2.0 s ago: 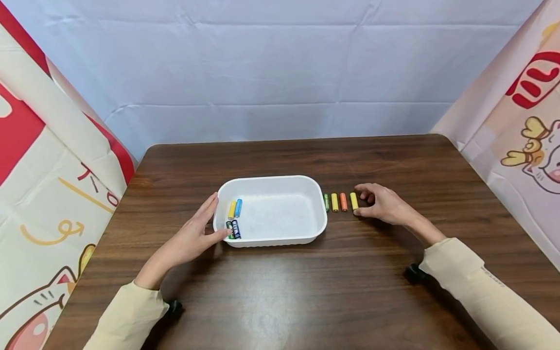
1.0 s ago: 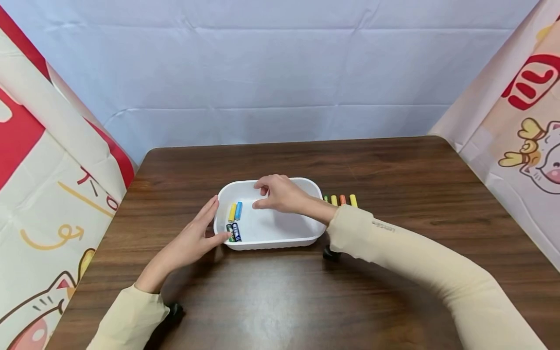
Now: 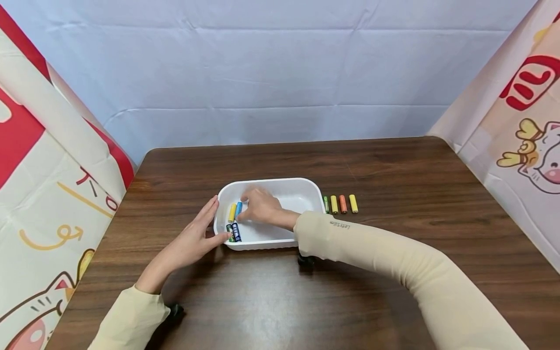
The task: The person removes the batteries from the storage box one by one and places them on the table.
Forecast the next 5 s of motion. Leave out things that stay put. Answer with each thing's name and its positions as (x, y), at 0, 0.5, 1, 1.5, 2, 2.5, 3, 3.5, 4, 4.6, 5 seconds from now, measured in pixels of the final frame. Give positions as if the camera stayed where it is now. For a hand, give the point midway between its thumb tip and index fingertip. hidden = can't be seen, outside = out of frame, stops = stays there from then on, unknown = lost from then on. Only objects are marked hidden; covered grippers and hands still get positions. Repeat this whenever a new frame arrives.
light blue battery: (239, 210) (237, 209) (242, 206) (284, 169) (355, 170) (366, 196) (364, 202) stops
right hand: (246, 210) (244, 211) (250, 212) (290, 179) (360, 177) (372, 198) (370, 205) (369, 204) (369, 204) (359, 187) (300, 193)

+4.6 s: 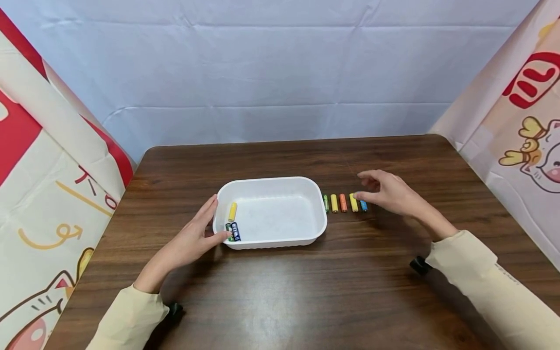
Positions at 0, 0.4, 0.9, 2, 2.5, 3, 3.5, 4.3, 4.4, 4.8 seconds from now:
dark blue battery with white lettering: (235, 231) (235, 231) (235, 231) (236, 230) (244, 222) (297, 176) (372, 167) (377, 198) (376, 200) (373, 201)
right hand: (360, 186) (300, 192) (250, 227) (245, 234) (255, 229) (305, 182) (377, 172) (383, 199) (382, 200) (380, 202)

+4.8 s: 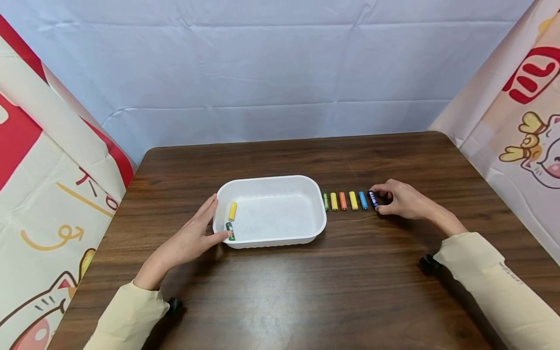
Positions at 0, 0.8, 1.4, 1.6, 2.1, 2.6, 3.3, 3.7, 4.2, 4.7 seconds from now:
yellow battery: (233, 210) (233, 210) (233, 210) (233, 210) (233, 210) (233, 210) (230, 209) (230, 209) (240, 194) (315, 156)
right hand: (380, 200) (378, 195) (321, 174) (287, 183) (249, 201) (242, 211) (239, 212) (238, 214) (251, 201) (321, 165)

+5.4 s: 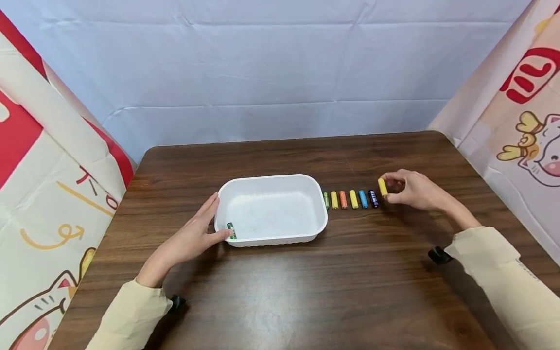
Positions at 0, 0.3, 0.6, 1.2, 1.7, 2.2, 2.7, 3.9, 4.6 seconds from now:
yellow battery: (382, 187) (383, 195) stops
green and black battery: (231, 230) (231, 230) (231, 230) (231, 230) (231, 230) (231, 230) (231, 230) (231, 230) (248, 209)
right hand: (389, 188) (389, 195) (390, 197) (390, 199) (388, 198) (347, 186) (261, 214) (239, 231) (259, 215)

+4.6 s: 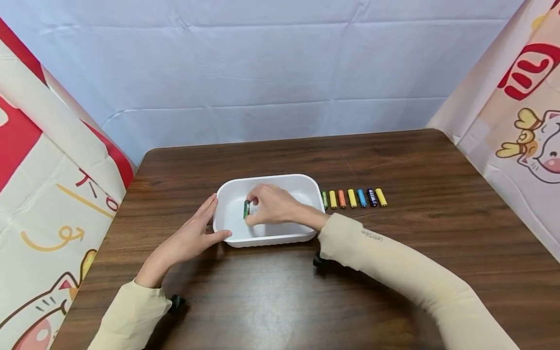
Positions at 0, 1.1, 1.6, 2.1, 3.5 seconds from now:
green and black battery: (247, 209) (391, 157) (393, 185) (392, 195) (390, 197)
right hand: (258, 215) (396, 162) (400, 185) (397, 195) (397, 195)

